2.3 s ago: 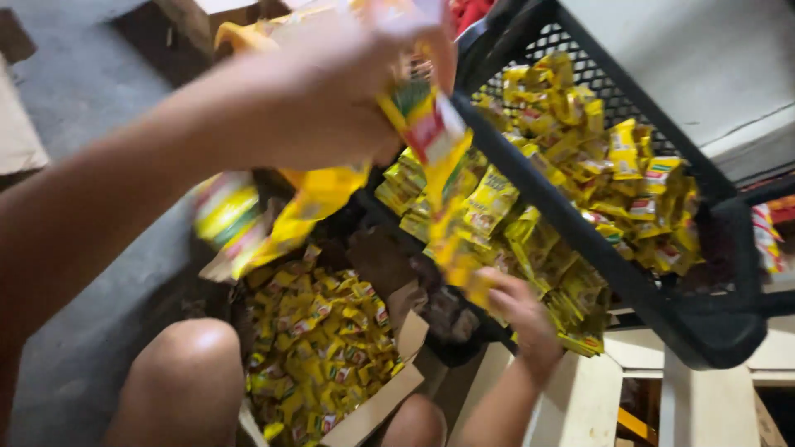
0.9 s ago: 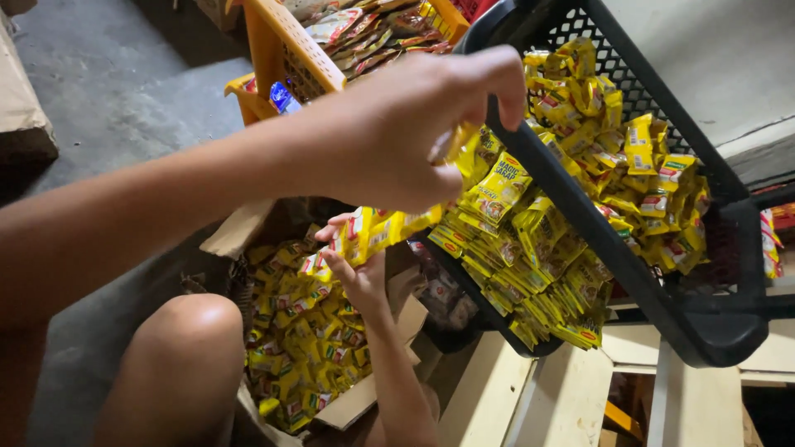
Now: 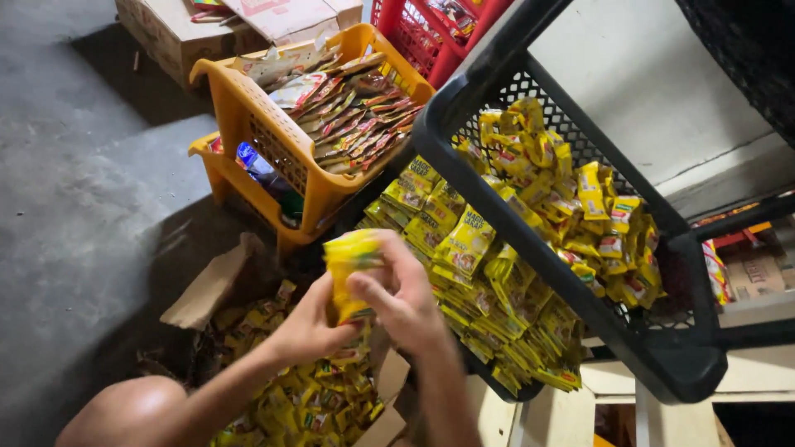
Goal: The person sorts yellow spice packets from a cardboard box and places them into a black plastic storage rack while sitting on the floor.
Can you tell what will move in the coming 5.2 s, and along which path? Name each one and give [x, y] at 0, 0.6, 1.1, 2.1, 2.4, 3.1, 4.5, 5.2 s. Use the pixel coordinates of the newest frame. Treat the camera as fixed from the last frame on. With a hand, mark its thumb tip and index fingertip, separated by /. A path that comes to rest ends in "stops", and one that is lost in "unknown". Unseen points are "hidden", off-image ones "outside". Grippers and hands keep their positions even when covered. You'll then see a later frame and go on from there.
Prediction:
strip of yellow Knorr packets: [353, 273] [313, 304] [345, 329] [469, 364] [518, 344] [457, 221] [392, 248] [426, 267]
long strip of yellow Knorr packets: hidden [552, 150] [613, 198] [530, 409] [605, 374] [433, 250] [507, 315] [507, 215]
left hand: [362, 346]/[368, 294] [329, 337]/[330, 316] [355, 362]/[359, 335] [450, 412]/[490, 372] [493, 370]/[509, 342] [438, 256]/[451, 196] [420, 254]/[417, 247] [445, 246]/[446, 257]
right hand: [374, 264]/[379, 225] [541, 154]/[570, 142] [738, 182]/[746, 184] unknown

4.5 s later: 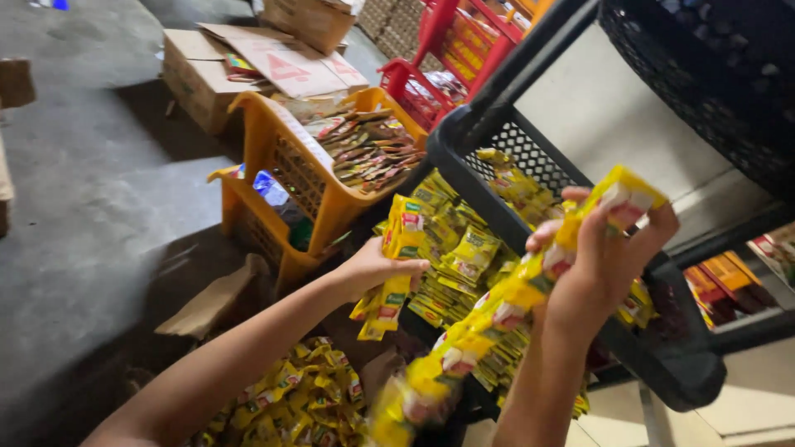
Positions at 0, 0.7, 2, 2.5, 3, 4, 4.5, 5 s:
strip of yellow Knorr packets: [397, 261] [420, 284] [434, 260] [443, 277] [423, 274] [521, 235] [505, 219] [467, 157]
long strip of yellow Knorr packets: [515, 298] [495, 238] [439, 292] [438, 311] [423, 310] [526, 254] [506, 238] [488, 231]
left hand: [423, 266]/[418, 262] [441, 264]/[434, 278] [436, 275]/[428, 253] [440, 306]/[446, 276] [434, 312]/[429, 270] [228, 239]/[249, 255] [238, 252]/[243, 262] [251, 257]/[245, 269]
right hand: [604, 210]/[637, 194] [583, 151]/[613, 140] [414, 308]/[454, 282] [469, 295]/[466, 278] [457, 301]/[436, 282] [538, 184]/[523, 189] [521, 181]/[521, 201] [556, 300]/[558, 310]

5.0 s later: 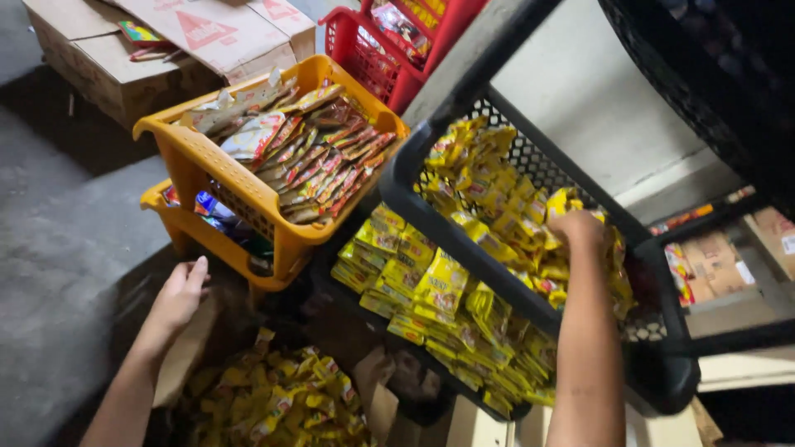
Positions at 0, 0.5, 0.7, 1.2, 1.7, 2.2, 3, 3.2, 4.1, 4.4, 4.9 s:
strip of yellow Knorr packets: hidden hidden hidden [297, 291] [320, 263] [320, 258] [470, 314] [443, 304] [514, 196] [498, 182] hidden
left hand: [195, 259]/[200, 268] [250, 265]/[236, 269] [267, 314]/[257, 303] [300, 314]/[298, 290] [364, 225]/[372, 165] [349, 202]/[342, 143] [357, 288]/[369, 267] [423, 372]/[416, 279] [351, 331]/[337, 255] [310, 302]/[303, 248] [261, 297]/[261, 269]
right hand: [563, 233]/[566, 244] [402, 240]/[398, 236] [280, 330]/[279, 326] [298, 296]/[295, 287] [374, 210]/[388, 210] [279, 330]/[281, 310] [486, 353]/[468, 287] [484, 317]/[500, 295] [555, 149]/[548, 147] [501, 174]/[514, 180] [442, 103]/[447, 110]

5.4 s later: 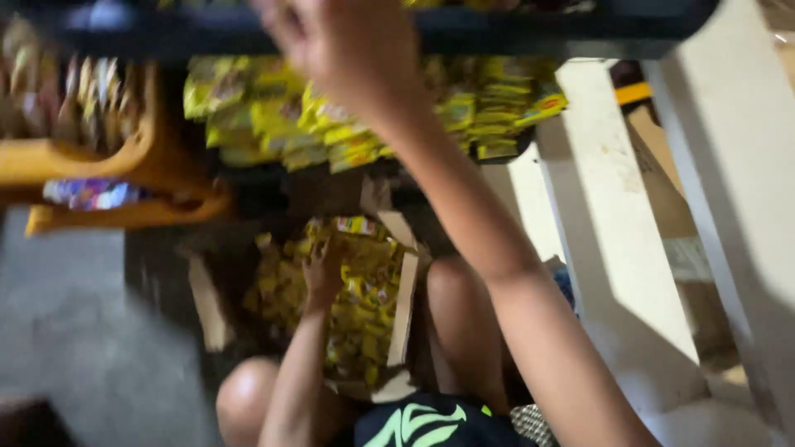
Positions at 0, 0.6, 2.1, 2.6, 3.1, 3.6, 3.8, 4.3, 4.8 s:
strip of yellow Knorr packets: hidden [337, 211] [241, 152] [258, 113] [257, 174] [273, 141] [287, 108] outside outside
left hand: [338, 274]/[340, 245] [331, 242]/[342, 226] [234, 215]/[155, 187] [272, 209]/[276, 182] [128, 221]/[138, 161] [36, 188]/[108, 69] [22, 68]/outside outside outside

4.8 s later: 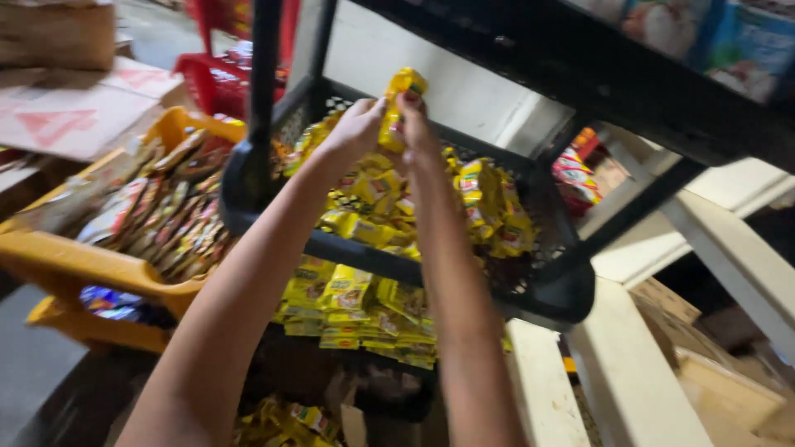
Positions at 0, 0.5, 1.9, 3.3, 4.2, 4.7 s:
strip of yellow Knorr packets: [400, 114] [392, 161] [377, 182] hidden hidden hidden
strip of yellow Knorr packets: hidden hidden hidden hidden [399, 347] [300, 363]
left hand: [391, 108]/[389, 116] [393, 122]/[384, 145] [249, 398]/[247, 401] [250, 430]/[249, 425] [262, 393]/[268, 374] [239, 329]/[255, 293]
right hand: [408, 98]/[412, 103] [413, 117]/[413, 135] outside [265, 445]/[270, 446] [505, 316]/[512, 312] [392, 417]/[373, 404]

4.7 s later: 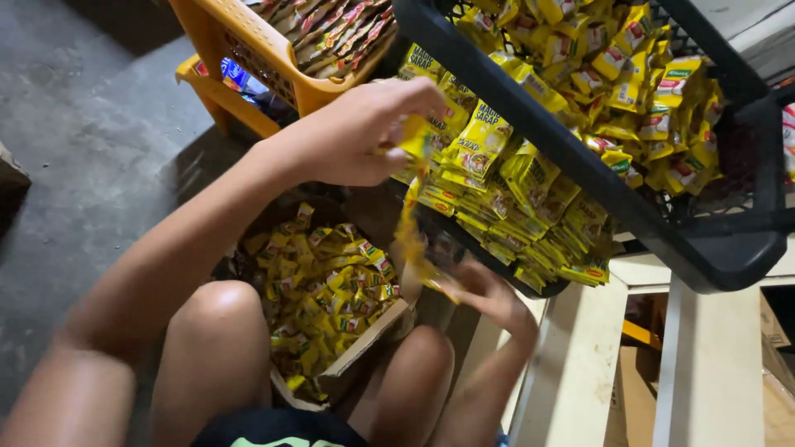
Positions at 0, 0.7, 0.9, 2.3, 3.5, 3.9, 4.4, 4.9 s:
strip of yellow Knorr packets: [414, 211] [415, 168] [409, 137] [642, 54] outside stops
left hand: [392, 149]/[434, 113] [421, 113]/[451, 75] [398, 82]/[427, 41] [348, 195]/[367, 160] [310, 182]/[301, 174] [316, 199]/[312, 194] [303, 208]/[328, 182] [297, 184]/[303, 173]
right hand: [462, 299]/[452, 279] [359, 201]/[369, 180] [379, 202]/[383, 197] [689, 17]/outside [311, 234]/[320, 230] [322, 263]/[332, 250] [315, 185]/[314, 195] [314, 213]/[313, 208]

